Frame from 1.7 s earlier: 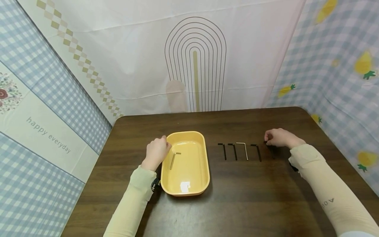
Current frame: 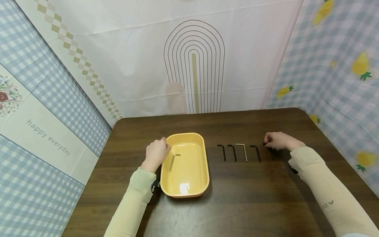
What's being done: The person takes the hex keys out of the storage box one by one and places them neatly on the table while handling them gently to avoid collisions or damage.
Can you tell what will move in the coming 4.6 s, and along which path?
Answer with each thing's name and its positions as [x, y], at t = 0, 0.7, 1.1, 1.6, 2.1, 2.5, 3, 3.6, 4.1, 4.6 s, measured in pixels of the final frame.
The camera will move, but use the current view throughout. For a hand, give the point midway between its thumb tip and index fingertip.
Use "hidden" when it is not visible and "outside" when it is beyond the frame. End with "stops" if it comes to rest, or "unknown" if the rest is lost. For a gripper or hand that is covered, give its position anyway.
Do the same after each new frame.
right hand: [267, 144] [262, 132] [231, 127] [199, 123] [188, 130] [187, 137] [186, 144] [176, 151] [177, 153] [182, 154]

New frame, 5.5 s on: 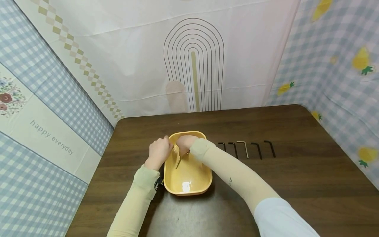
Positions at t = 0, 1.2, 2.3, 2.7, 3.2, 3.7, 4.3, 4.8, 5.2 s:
silver hex key: [179, 160] [181, 162] [178, 159] [178, 158] [177, 155] [176, 150] [184, 141] [213, 131] [246, 126]
right hand: [184, 152] [185, 152] [180, 149] [179, 148] [180, 148] [176, 145] [184, 136] [213, 125] [243, 123]

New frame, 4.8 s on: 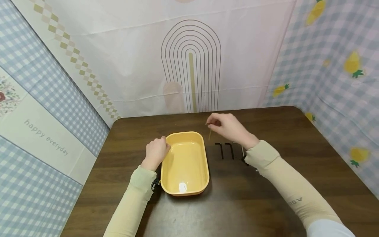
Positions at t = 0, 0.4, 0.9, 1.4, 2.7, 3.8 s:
silver hex key: [210, 132] [242, 126] [281, 127] [286, 139] [281, 147] [279, 147]
right hand: [210, 126] [239, 124] [278, 126] [281, 131] [275, 140] [275, 141]

